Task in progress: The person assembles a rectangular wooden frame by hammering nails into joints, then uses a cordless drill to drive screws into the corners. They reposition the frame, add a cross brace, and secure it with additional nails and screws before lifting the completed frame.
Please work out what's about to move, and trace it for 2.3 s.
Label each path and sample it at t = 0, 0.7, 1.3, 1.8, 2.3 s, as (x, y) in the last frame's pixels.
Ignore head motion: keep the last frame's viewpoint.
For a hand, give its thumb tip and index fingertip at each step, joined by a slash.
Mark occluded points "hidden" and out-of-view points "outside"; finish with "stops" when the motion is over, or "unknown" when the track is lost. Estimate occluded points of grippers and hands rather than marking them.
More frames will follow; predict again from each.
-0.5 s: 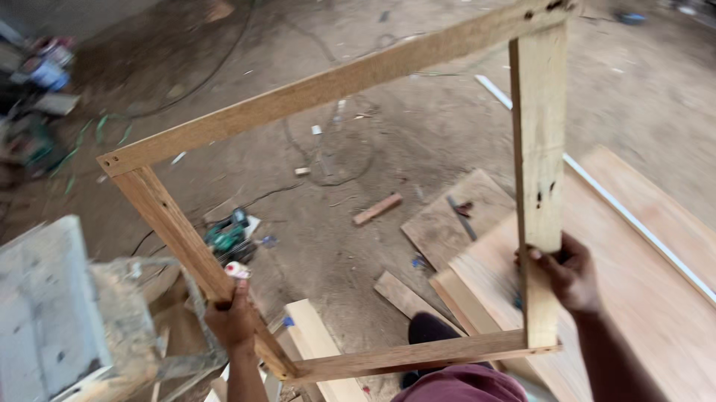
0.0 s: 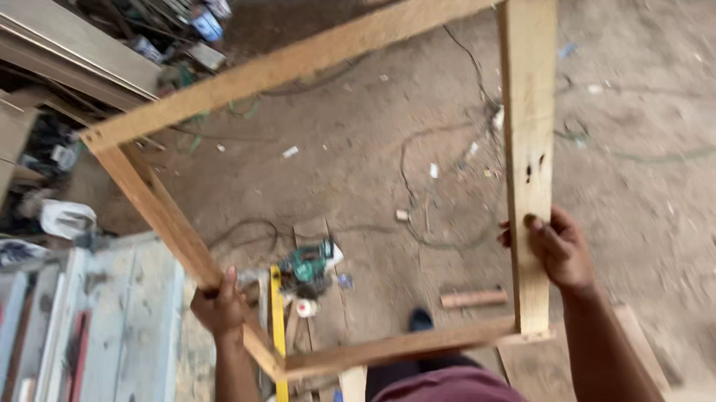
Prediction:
rectangular wooden frame: (359, 201) (317, 24) outside outside outside
left hand: (232, 272)/(229, 280) (246, 94)/(239, 101) outside outside outside
right hand: (536, 223)/(522, 213) outside outside outside outside

